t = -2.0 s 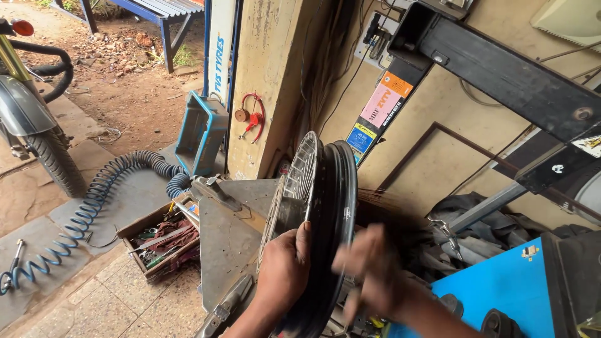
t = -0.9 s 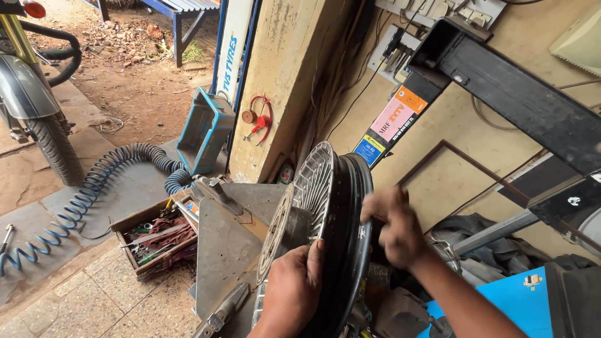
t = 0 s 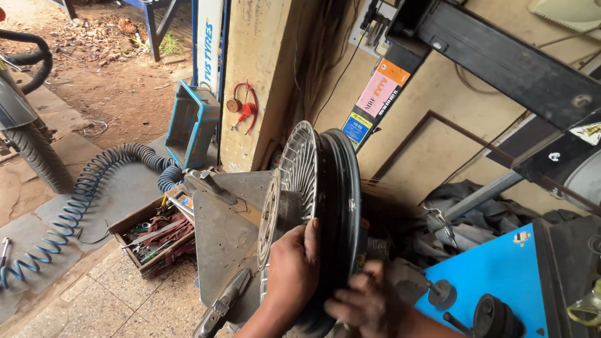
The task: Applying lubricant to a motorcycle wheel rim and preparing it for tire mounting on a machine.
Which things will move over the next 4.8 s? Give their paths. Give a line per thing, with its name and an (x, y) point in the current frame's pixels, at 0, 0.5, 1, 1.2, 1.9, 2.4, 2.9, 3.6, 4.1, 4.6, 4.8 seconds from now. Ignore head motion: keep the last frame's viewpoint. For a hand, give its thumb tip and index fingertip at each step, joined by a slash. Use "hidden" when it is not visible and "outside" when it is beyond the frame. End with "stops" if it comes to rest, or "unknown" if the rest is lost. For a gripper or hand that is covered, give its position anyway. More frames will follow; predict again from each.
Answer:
black spoked motorcycle wheel rim: (316, 223) (322, 223) (322, 211) (311, 205) (308, 201) (319, 215) (317, 213) (312, 218) (310, 222) (309, 219) (311, 208)
left hand: (315, 222)/(315, 244) (317, 226)/(316, 250) (303, 234)/(302, 260) (289, 233)/(292, 255) (283, 219)/(286, 239) (296, 285)/(295, 280) (307, 228)/(301, 254) (306, 226)/(298, 256) (311, 227)/(305, 253) (307, 227)/(301, 253) (304, 230)/(295, 253)
right hand: (348, 314)/(340, 284) (358, 310)/(345, 259) (343, 263)/(347, 227) (330, 257)/(333, 227) (333, 245)/(339, 224) (397, 119)/(376, 112) (349, 108)/(340, 117) (362, 164)/(358, 146) (353, 246)/(352, 196) (358, 170)/(348, 140) (342, 118)/(331, 116)

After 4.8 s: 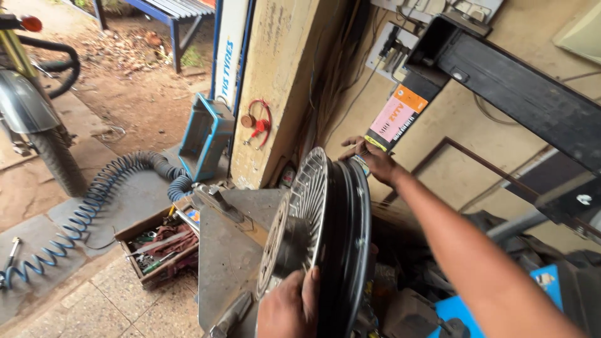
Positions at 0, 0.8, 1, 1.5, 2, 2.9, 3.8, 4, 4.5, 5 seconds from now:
black spoked motorcycle wheel rim: (321, 244) (321, 254) (318, 266) (317, 261) (323, 277) (320, 278) (317, 277) (314, 283) (317, 281) (316, 297)
left hand: (312, 269)/(302, 293) (316, 269)/(304, 298) (316, 273)/(305, 300) (302, 311)/(295, 324) (325, 236)/(318, 276) (325, 239)/(319, 278) (324, 236)/(318, 274) (325, 235)/(320, 272) outside (319, 257)/(308, 288)
right hand: (358, 148)/(345, 142) (381, 213)/(372, 176) (381, 271)/(374, 218) (380, 235)/(378, 191) (382, 167)/(368, 161) (389, 334)/(371, 272) (376, 186)/(372, 168) (379, 238)/(379, 200) outside/(375, 281) (396, 182)/(381, 171)

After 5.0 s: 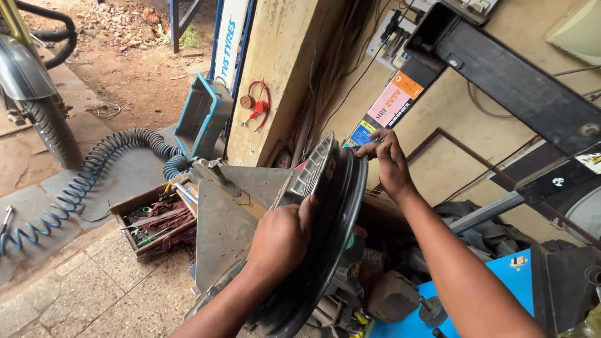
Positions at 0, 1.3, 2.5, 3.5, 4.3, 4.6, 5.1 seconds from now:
black spoked motorcycle wheel rim: (310, 235) (309, 223) (306, 228) (306, 220) (317, 214) (316, 206) (319, 201)
left hand: (314, 200)/(303, 229) (315, 192)/(304, 223) (300, 228)/(288, 249) (302, 220)/(288, 244) (289, 229)/(280, 249) (280, 226)/(275, 245) (286, 221)/(281, 242)
right hand: (385, 143)/(372, 137) (385, 144)/(368, 140) (370, 142)/(364, 133) (379, 182)/(364, 163) (340, 250)/(349, 226) (325, 252)/(332, 233) (322, 252)/(326, 238)

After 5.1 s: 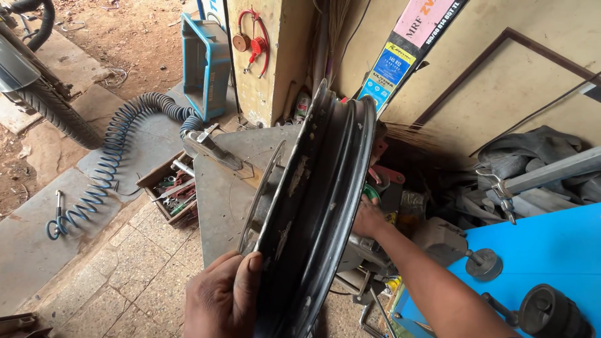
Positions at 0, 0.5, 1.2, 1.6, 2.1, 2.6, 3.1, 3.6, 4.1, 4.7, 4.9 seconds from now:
black spoked motorcycle wheel rim: (305, 208) (305, 229) (294, 242) (287, 247) (287, 249) (286, 248) (284, 249) (291, 237) (297, 218) (290, 247) (307, 237)
left hand: (255, 252)/(257, 273) (258, 261)/(253, 281) (280, 273)/(279, 288) (279, 277)/(280, 288) (278, 277)/(276, 291) (276, 275)/(273, 292) (276, 277)/(271, 296) (283, 275)/(275, 292) (281, 265)/(275, 286) (275, 280)/(267, 297) (272, 305)/(267, 309)
right hand: (343, 220)/(349, 201) (446, 179)/(395, 179) (392, 197)/(375, 138) (358, 229)/(354, 169) (365, 169)/(366, 93) (369, 94)/(362, 81) (362, 283)/(356, 188) (383, 94)/(367, 78) (375, 73)/(362, 70) (341, 306)/(352, 225) (347, 321)/(357, 244)

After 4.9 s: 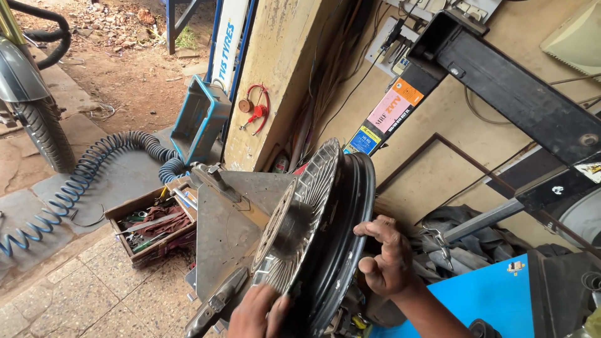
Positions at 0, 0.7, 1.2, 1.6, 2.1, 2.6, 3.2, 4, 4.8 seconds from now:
left hand: (285, 292)/(276, 302) (318, 206)/(302, 242) (318, 209)/(304, 246) (317, 207)/(303, 243) (308, 220)/(298, 247) (282, 274)/(274, 292) (283, 256)/(276, 276) (283, 259)/(273, 284) (281, 256)/(273, 275)
right hand: (365, 266)/(369, 221) (396, 191)/(378, 171) (372, 238)/(362, 214) (388, 145)/(370, 144) (350, 307)/(348, 261) (383, 208)/(378, 178) (371, 158)/(363, 146) (366, 200)/(362, 179) (384, 194)/(372, 177)

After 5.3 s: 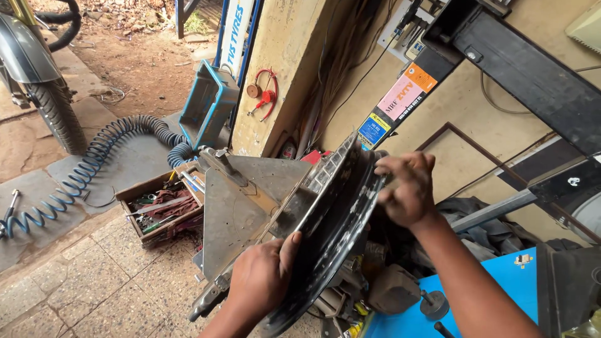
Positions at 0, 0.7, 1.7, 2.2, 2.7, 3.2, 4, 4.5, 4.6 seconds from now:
black spoked motorcycle wheel rim: (319, 230) (330, 228) (323, 210) (309, 224) (331, 209) (330, 206) (319, 222) stops
left hand: (297, 237)/(284, 265) (300, 238)/(284, 271) (275, 237)/(268, 269) (248, 273)/(247, 288) (318, 235)/(315, 248) (319, 231)/(314, 259) (322, 229)/(313, 261) (327, 230)/(315, 261) (327, 231)/(316, 259)
right hand: (375, 209)/(379, 179) (384, 222)/(393, 204) (334, 249)/(340, 234) (421, 197)/(394, 196) (403, 107)/(376, 116) (371, 113)/(360, 123) (376, 232)/(386, 181) (379, 252)/(373, 213) (382, 244)/(378, 205)

